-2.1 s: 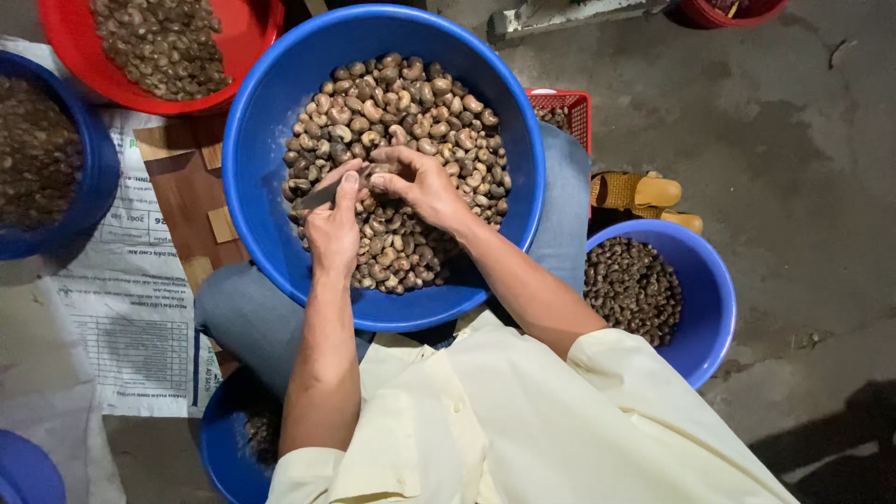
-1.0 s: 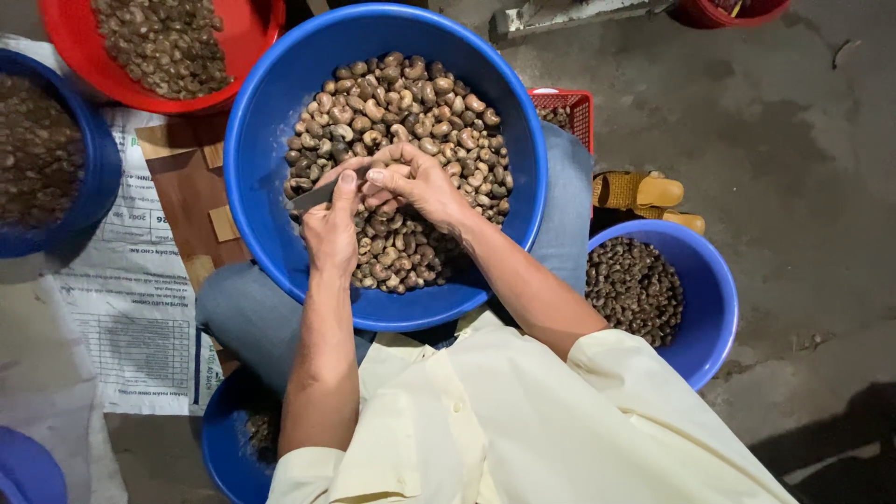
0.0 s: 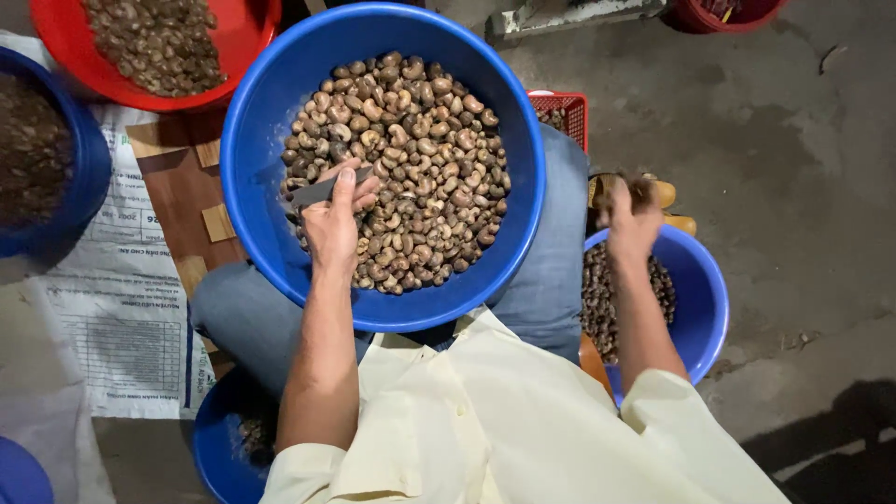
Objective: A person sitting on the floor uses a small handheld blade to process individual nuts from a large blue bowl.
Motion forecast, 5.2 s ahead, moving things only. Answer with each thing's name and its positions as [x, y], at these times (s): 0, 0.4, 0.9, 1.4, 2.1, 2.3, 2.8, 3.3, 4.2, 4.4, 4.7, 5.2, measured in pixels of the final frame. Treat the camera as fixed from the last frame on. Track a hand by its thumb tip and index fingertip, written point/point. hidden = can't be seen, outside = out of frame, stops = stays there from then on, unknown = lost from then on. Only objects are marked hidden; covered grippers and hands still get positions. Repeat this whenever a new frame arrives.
left hand: [346, 172]/[355, 163] [351, 173]/[359, 164] [326, 172]/[332, 160] [343, 171]/[347, 161] [346, 175]/[354, 164] [354, 176]/[361, 167] [352, 175]/[361, 161] [355, 177]/[362, 162] [357, 179]/[366, 165] [350, 180]/[357, 164] stops
right hand: [621, 180]/[624, 181] [636, 232]/[637, 230] [386, 203]/[385, 180] [385, 192]/[386, 172] [377, 175]/[377, 158] [376, 177]/[376, 157] [375, 178]/[376, 159] [378, 174]/[377, 176] [382, 169]/[369, 155] [380, 170]/[370, 156] stops

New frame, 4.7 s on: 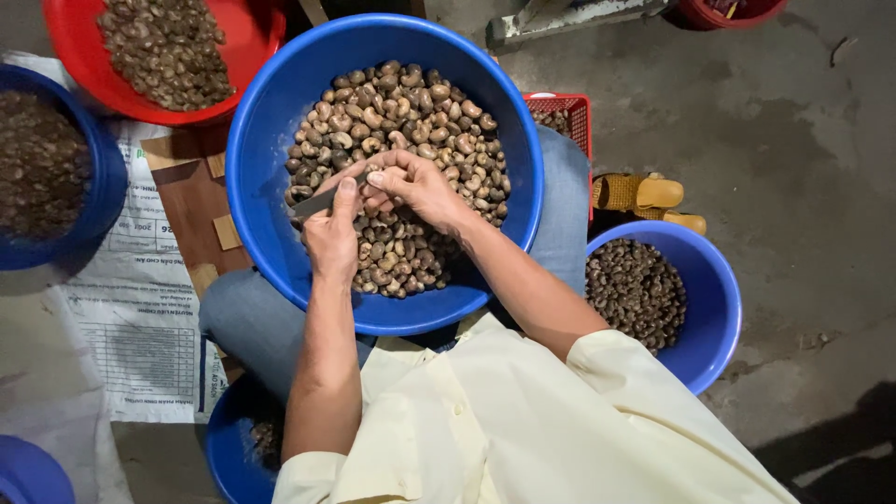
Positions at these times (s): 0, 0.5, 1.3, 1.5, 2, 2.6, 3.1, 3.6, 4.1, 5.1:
brown cashew nut: [371, 174] [370, 175] [372, 172] [372, 177] [638, 172] hidden hidden hidden hidden hidden
brown cashew nut: hidden hidden hidden hidden hidden hidden hidden [388, 182] [368, 179] [367, 179]
right hand: [376, 176]/[372, 162] [374, 180]/[374, 163] [383, 174]/[370, 164] [381, 178]/[372, 166] [623, 167]/[634, 161] [597, 169]/[604, 151] [387, 213]/[377, 206] [387, 201]/[394, 184] [375, 181]/[371, 164] [373, 183]/[375, 174]

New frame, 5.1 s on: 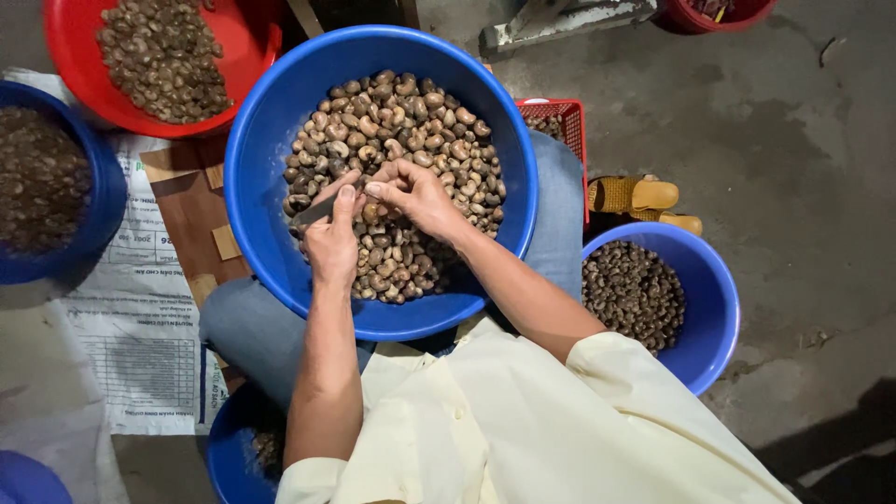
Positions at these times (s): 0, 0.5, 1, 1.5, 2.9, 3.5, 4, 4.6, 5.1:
brown cashew nut: [367, 183] [369, 179] [371, 176] [370, 178] [372, 180] [373, 181] [598, 168] hidden hidden
right hand: [373, 188]/[374, 179] [376, 181]/[376, 185] [378, 178]/[377, 185] [377, 178]/[373, 176] [376, 183]/[374, 165] [377, 182]/[374, 177] [591, 172]/[602, 157] [614, 208]/[616, 197] [413, 203]/[408, 197]

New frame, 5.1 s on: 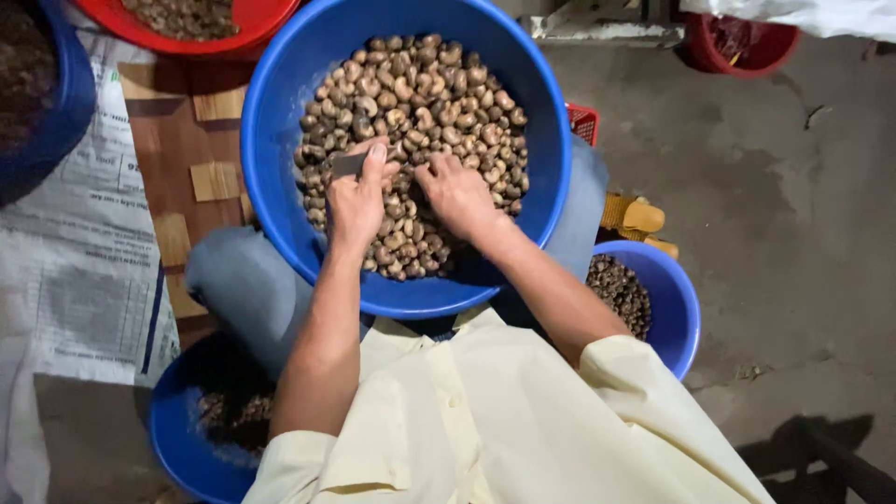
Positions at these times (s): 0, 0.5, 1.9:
small dark blade: [351, 164] [368, 173] [343, 173]
left hand: [379, 147]/[386, 141] [398, 162]/[406, 151] [371, 159]/[380, 152]
right hand: [432, 180]/[427, 173] [424, 168]/[418, 143] [596, 173]/[610, 169]

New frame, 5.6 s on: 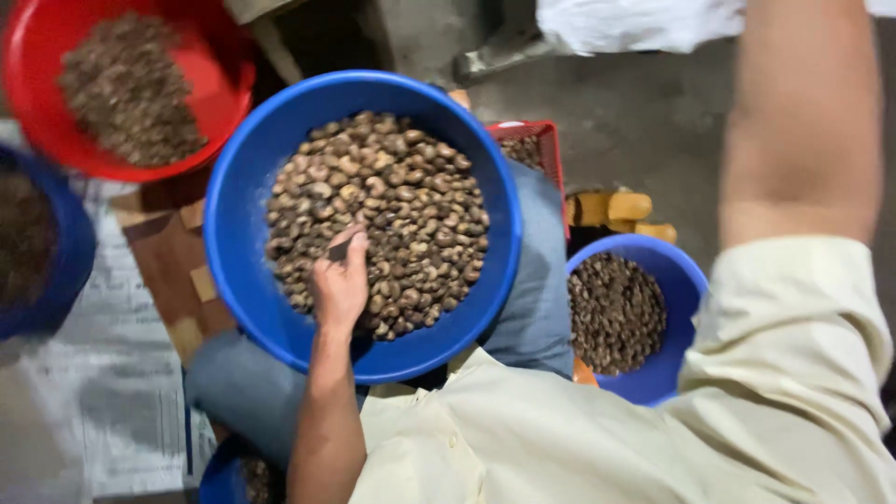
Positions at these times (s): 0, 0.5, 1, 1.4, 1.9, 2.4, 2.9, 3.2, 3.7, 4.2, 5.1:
small dark blade: [340, 249] [333, 265] [330, 243] [305, 238] [302, 243] [300, 241] [296, 243] [297, 243] [296, 240] [305, 238] [307, 234]
brown cashew nut: hidden hidden hidden hidden [351, 196] [345, 204] [345, 209] [349, 211] [348, 206] [352, 203] [627, 227]
left hand: [361, 240]/[366, 233] [354, 250]/[357, 241] [348, 234]/[348, 220] [322, 218]/[325, 203] [319, 221]/[324, 208] [325, 220]/[333, 204] [320, 221]/[330, 205] [321, 220]/[332, 207] [322, 214]/[325, 206] [330, 213]/[337, 199] [329, 216]/[335, 202]

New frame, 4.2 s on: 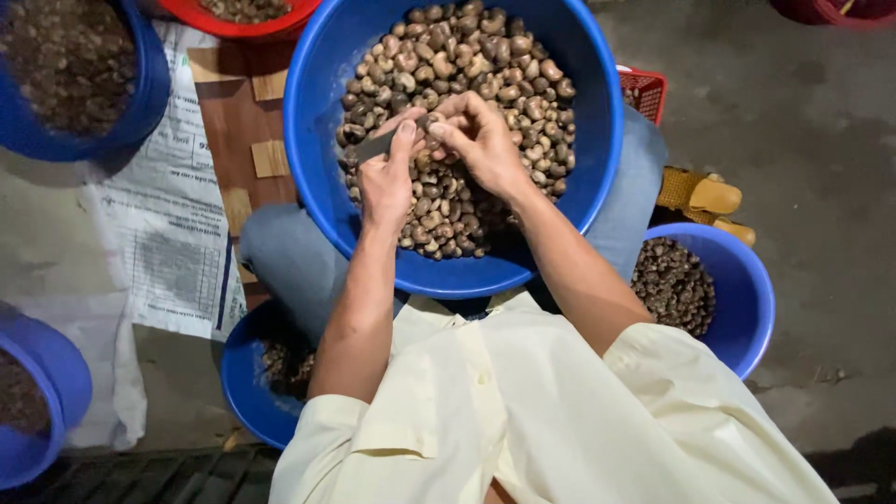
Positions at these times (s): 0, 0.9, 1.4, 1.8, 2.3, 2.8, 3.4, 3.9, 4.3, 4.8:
brown cashew nut: [431, 122] [713, 226] hidden hidden hidden hidden hidden hidden hidden hidden
left hand: [410, 125]/[419, 112] [405, 130]/[412, 117] [411, 132]/[419, 123] [415, 135]/[422, 128] [417, 131]/[425, 122] [417, 125]/[424, 115] [410, 123]/[421, 109] [414, 128]/[427, 107] [423, 128]/[435, 113] [428, 124]/[437, 113]
right hand: [438, 127]/[441, 109] [701, 223]/[708, 221] [450, 128]/[459, 104] [443, 134]/[451, 119] [445, 116]/[438, 112] [448, 120]/[437, 113] [443, 127]/[433, 115] [458, 118]/[441, 113] [442, 129]/[443, 104] [445, 129]/[443, 103]

